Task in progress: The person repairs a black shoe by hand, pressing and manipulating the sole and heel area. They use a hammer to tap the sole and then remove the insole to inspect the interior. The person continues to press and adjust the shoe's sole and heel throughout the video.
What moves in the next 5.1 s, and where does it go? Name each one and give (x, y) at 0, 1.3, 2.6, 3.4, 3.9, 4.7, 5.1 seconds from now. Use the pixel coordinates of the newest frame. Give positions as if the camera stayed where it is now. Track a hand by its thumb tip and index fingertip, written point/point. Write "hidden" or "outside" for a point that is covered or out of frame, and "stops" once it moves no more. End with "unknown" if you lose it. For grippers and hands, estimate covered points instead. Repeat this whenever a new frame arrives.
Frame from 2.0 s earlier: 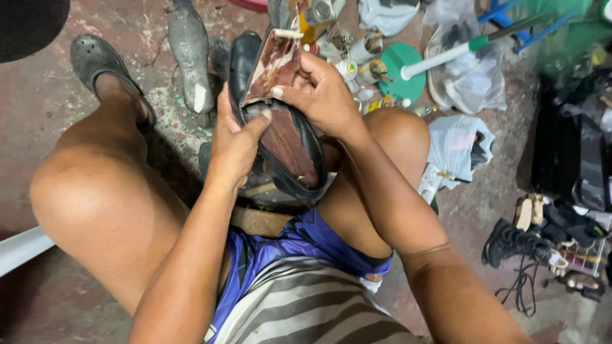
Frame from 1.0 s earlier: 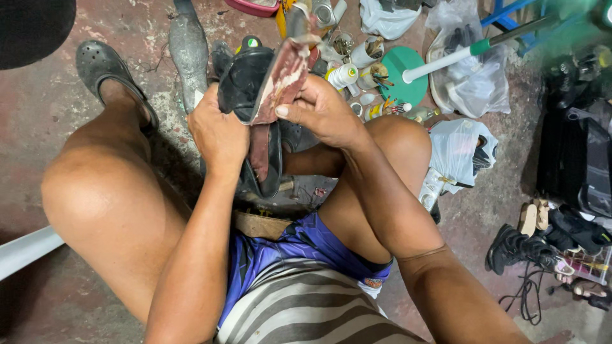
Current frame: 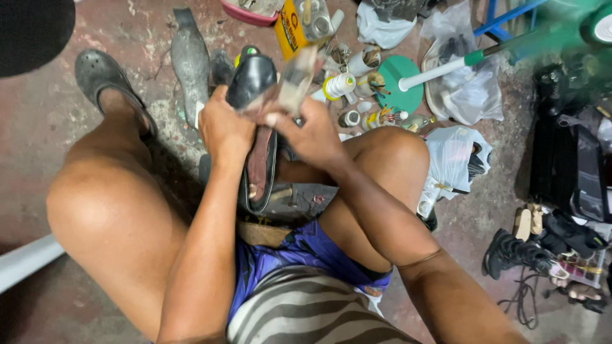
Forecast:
black heeled leather shoe: (256, 129) (231, 125) (226, 77) (249, 88) (229, 80) (158, 56) outside
left hand: (260, 102)/(239, 97) (219, 99)/(220, 85) (253, 114)/(227, 77) (264, 122)/(239, 85) (246, 110)/(222, 75) (161, 81)/(160, 74) (26, 119)/outside
right hand: (272, 123)/(271, 107) (259, 160)/(262, 144) (299, 101)/(272, 103) (280, 132)/(269, 108) (294, 112)/(275, 104) (287, 125)/(284, 102) (392, 126)/(391, 118)

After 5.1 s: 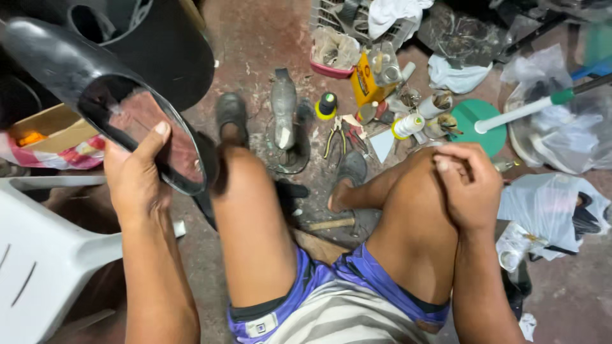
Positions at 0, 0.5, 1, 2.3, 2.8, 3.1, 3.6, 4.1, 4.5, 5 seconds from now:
black heeled leather shoe: (115, 105) (167, 198) (194, 215) (225, 234) (220, 246) (221, 245) (218, 248) (182, 215) (211, 229) (226, 235)
left hand: (163, 129)/(138, 103) (189, 210)/(165, 202) (209, 222)/(190, 216) (214, 232)/(222, 239) (214, 257)/(205, 262) (244, 268)/(214, 265) (233, 276)/(230, 271) (208, 250)/(200, 244) (219, 264)/(194, 256) (231, 276)/(206, 268)
right hand: (443, 157)/(442, 151) (371, 173)/(372, 163) (366, 167)/(369, 157) (361, 160)/(365, 152) (372, 164)/(375, 155) (374, 163)/(377, 155) (371, 160)/(373, 154) (370, 162)/(373, 157) (371, 161)/(376, 157) (375, 162)/(379, 156)

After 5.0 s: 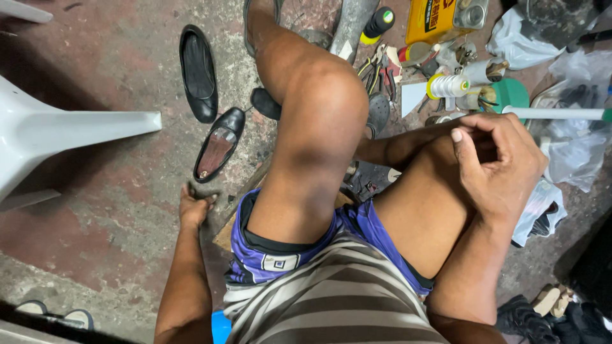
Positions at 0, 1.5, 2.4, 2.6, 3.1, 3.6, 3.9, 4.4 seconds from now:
black heeled leather shoe: (219, 145) hidden (219, 150) (221, 155) (191, 98) outside (435, 13) (410, 30)
left hand: (214, 190)/(187, 173) (270, 89)/(270, 96) (211, 162)/(213, 155) (212, 168)/(216, 161) (197, 143)/(194, 129) (414, 42)/(421, 4) (421, 90)/(421, 67) (423, 91)/(420, 49)
right hand: (460, 134)/(470, 129) (476, 186)/(468, 179) (437, 139)/(441, 144) (440, 139)/(444, 144) (482, 139)/(477, 142) (526, 140)/(544, 56) (448, 113)/(451, 72) (444, 125)/(437, 93)

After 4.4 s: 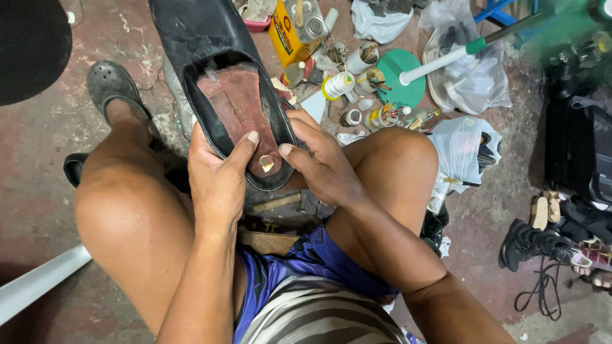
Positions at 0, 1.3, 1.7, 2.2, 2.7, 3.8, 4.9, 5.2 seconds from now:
black heeled leather shoe: (225, 91) (220, 96) (249, 99) (254, 107) (212, 100) (224, 102) (194, 105) (202, 109)
left hand: (254, 134)/(233, 106) (249, 127)/(229, 103) (258, 132)/(241, 123) (259, 136)/(251, 127) (235, 129)/(240, 112) (250, 127)/(237, 106) (221, 143)/(237, 108) (235, 141)/(239, 104)
right hand: (285, 150)/(268, 129) (280, 155)/(271, 141) (273, 142)/(266, 127) (274, 141)/(265, 126) (292, 117)/(259, 130) (290, 123)/(261, 124) (286, 150)/(287, 125) (276, 173)/(298, 132)

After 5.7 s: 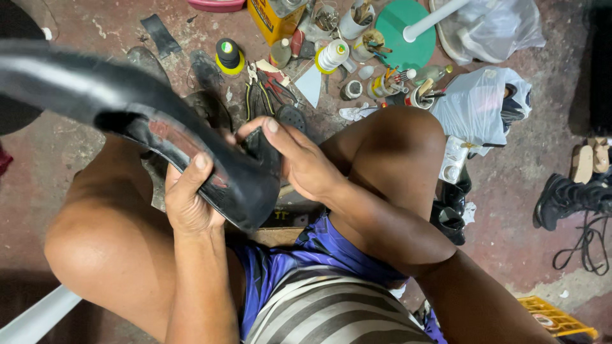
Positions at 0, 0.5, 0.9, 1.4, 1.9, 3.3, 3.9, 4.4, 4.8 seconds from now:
black heeled leather shoe: (153, 124) (189, 105) (211, 107) (209, 107) (211, 107) (221, 110) (231, 122) (250, 136) (247, 142)
left hand: (205, 156)/(206, 125) (225, 139)/(208, 114) (228, 163)/(228, 120) (231, 155)/(233, 125) (230, 156)/(235, 130) (227, 161)/(230, 120) (243, 148)/(244, 134) (246, 151)/(245, 129) (241, 141)/(246, 131)
right hand: (270, 123)/(242, 135) (263, 119)/(242, 109) (256, 132)/(250, 111) (256, 134)/(254, 112) (257, 134)/(254, 115) (254, 139)/(253, 120) (256, 128)/(250, 116) (261, 128)/(260, 119) (259, 133)/(255, 121)

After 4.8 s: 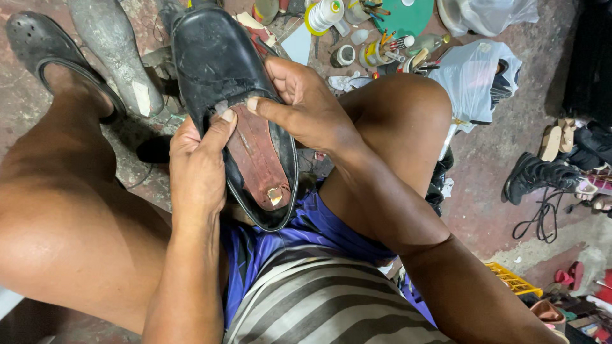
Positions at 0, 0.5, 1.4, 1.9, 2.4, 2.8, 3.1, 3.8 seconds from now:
black heeled leather shoe: (236, 117) (226, 106) (208, 99) (203, 88) (209, 88) (157, 89) (33, 107) (32, 301)
left hand: (229, 115)/(235, 103) (216, 105)/(221, 94) (230, 130)/(207, 86) (234, 134)/(202, 78) (237, 137)/(202, 79) (201, 133)/(159, 75) (26, 145)/(27, 86) outside/(29, 298)
right hand: (250, 106)/(246, 91) (253, 126)/(239, 97) (254, 145)/(234, 105) (253, 133)/(238, 93) (254, 134)/(241, 101) (246, 113)/(229, 88) (257, 116)/(239, 75) (303, 91)/(286, 54)

